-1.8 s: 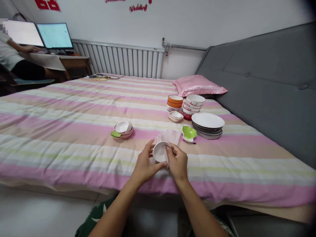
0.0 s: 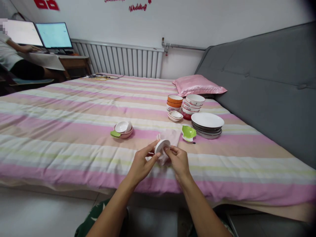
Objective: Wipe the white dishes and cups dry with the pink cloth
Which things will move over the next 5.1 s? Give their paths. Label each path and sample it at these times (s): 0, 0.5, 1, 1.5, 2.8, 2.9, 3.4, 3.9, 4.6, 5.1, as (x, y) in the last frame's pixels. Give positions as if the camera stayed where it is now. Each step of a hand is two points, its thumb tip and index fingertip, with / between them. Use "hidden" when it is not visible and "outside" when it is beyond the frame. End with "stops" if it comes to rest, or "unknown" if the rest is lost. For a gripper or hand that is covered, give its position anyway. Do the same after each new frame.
small white cup: (162, 147) (159, 150) (156, 155) (156, 155) (145, 150) (145, 150) (151, 154) (148, 152) (145, 150) (144, 150)
left hand: (160, 154)/(160, 140) (155, 151)/(160, 143) (154, 152)/(161, 150) (160, 157)/(161, 148) (148, 145)/(147, 144) (147, 145)/(147, 144) (155, 148)/(155, 147) (152, 146)/(152, 144) (148, 146)/(148, 144) (148, 148)/(147, 146)
right hand: (165, 147)/(163, 147) (162, 149)/(160, 148) (159, 153)/(156, 152) (162, 151)/(159, 150) (157, 153)/(161, 152) (159, 151)/(161, 155) (165, 158)/(158, 158) (179, 145)/(174, 140) (164, 154)/(164, 148) (164, 156)/(161, 156)

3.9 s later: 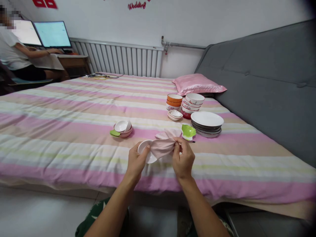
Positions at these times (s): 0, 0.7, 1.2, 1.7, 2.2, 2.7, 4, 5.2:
small white cup: (147, 151) (144, 149) (144, 149) (143, 148) (153, 152) (154, 153) (154, 153) (163, 151)
left hand: (151, 145)/(151, 143) (147, 145)/(147, 143) (147, 147)/(146, 145) (146, 147)/(145, 145) (152, 151)/(154, 146) (151, 155)/(153, 147) (153, 147)/(155, 147) (162, 152)/(159, 145)
right hand: (178, 143)/(173, 139) (163, 153)/(163, 147) (163, 155)/(160, 155) (159, 158)/(159, 161) (157, 149)/(158, 151) (159, 150)/(156, 151) (161, 150)/(158, 145) (169, 147)/(166, 148)

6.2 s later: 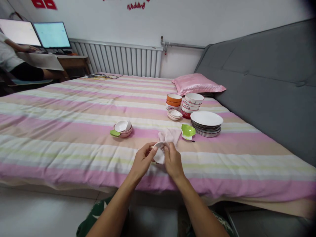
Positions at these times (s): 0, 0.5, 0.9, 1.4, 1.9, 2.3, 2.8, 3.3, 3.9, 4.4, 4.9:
left hand: (158, 148)/(159, 144) (161, 151)/(161, 143) (156, 148)/(160, 146) (155, 145)/(159, 145) (162, 153)/(162, 143) (158, 149)/(162, 147) (157, 147)/(160, 145) (164, 155)/(164, 154) (161, 153)/(159, 155) (154, 147)/(153, 157) (163, 155)/(164, 154)
right hand: (166, 147)/(162, 146) (168, 146)/(166, 147) (163, 149)/(160, 149) (166, 147)/(163, 148) (169, 145)/(167, 147) (164, 148)/(161, 149) (163, 148)/(160, 149) (168, 145)/(166, 147) (166, 146)/(163, 148) (161, 150)/(159, 152) (168, 145)/(165, 146)

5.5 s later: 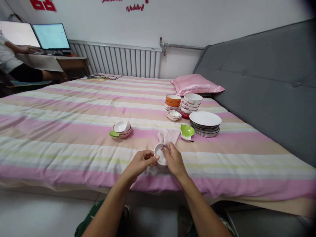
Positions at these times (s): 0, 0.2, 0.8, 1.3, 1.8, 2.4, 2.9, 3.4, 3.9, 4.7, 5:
left hand: (161, 157)/(159, 161) (161, 154)/(159, 158) (158, 149)/(159, 148) (156, 148)/(156, 147) (162, 156)/(159, 146) (158, 153)/(161, 148) (157, 150)/(160, 146) (162, 155)/(162, 155) stops

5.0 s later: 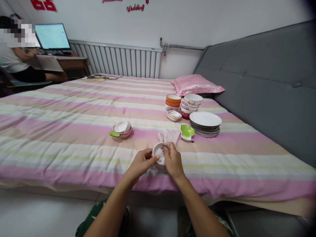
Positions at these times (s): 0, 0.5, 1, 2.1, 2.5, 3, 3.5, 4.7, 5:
left hand: (162, 156)/(162, 155) (163, 156)/(162, 155) (162, 156)/(162, 155) (162, 156)/(162, 155) (162, 156)/(162, 156) (158, 150)/(161, 155) (158, 149)/(159, 155) (162, 154)/(160, 151) (162, 154)/(160, 151)
right hand: (166, 147)/(163, 148) (166, 147)/(163, 147) (166, 147)/(163, 148) (166, 147)/(163, 148) (166, 147)/(163, 148) (165, 148)/(162, 148) (165, 147)/(163, 146) (163, 149)/(160, 148) (160, 151)/(157, 150)

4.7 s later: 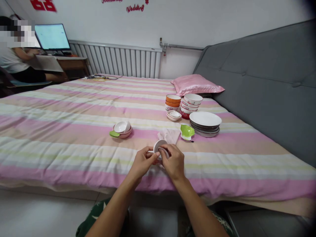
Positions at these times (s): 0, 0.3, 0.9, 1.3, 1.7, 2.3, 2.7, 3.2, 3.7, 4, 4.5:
small white cup: (160, 148) (161, 148) (162, 150) (162, 150) (161, 148) (159, 147) (161, 147) (161, 148) (159, 148) (157, 146) (150, 143)
pink cloth: (168, 138) (169, 139) (168, 138) (169, 138) (169, 138) (169, 139) (169, 138) (168, 138) (169, 141) (168, 145) (167, 148)
left hand: (162, 153)/(159, 151) (162, 153)/(160, 151) (163, 155)/(161, 151) (163, 154)/(161, 151) (162, 154)/(160, 150) (161, 153)/(159, 149) (162, 153)/(159, 149) (162, 153)/(159, 150) (160, 151)/(157, 149) (157, 149)/(154, 148) (151, 146)/(148, 145)
right hand: (163, 149)/(159, 148) (160, 151)/(156, 150) (165, 147)/(164, 148) (167, 147)/(167, 148) (162, 149)/(161, 150) (160, 151)/(159, 151) (164, 150)/(163, 151) (166, 149)/(164, 150) (168, 147)/(167, 148) (169, 146)/(168, 147) (169, 145)/(171, 147)

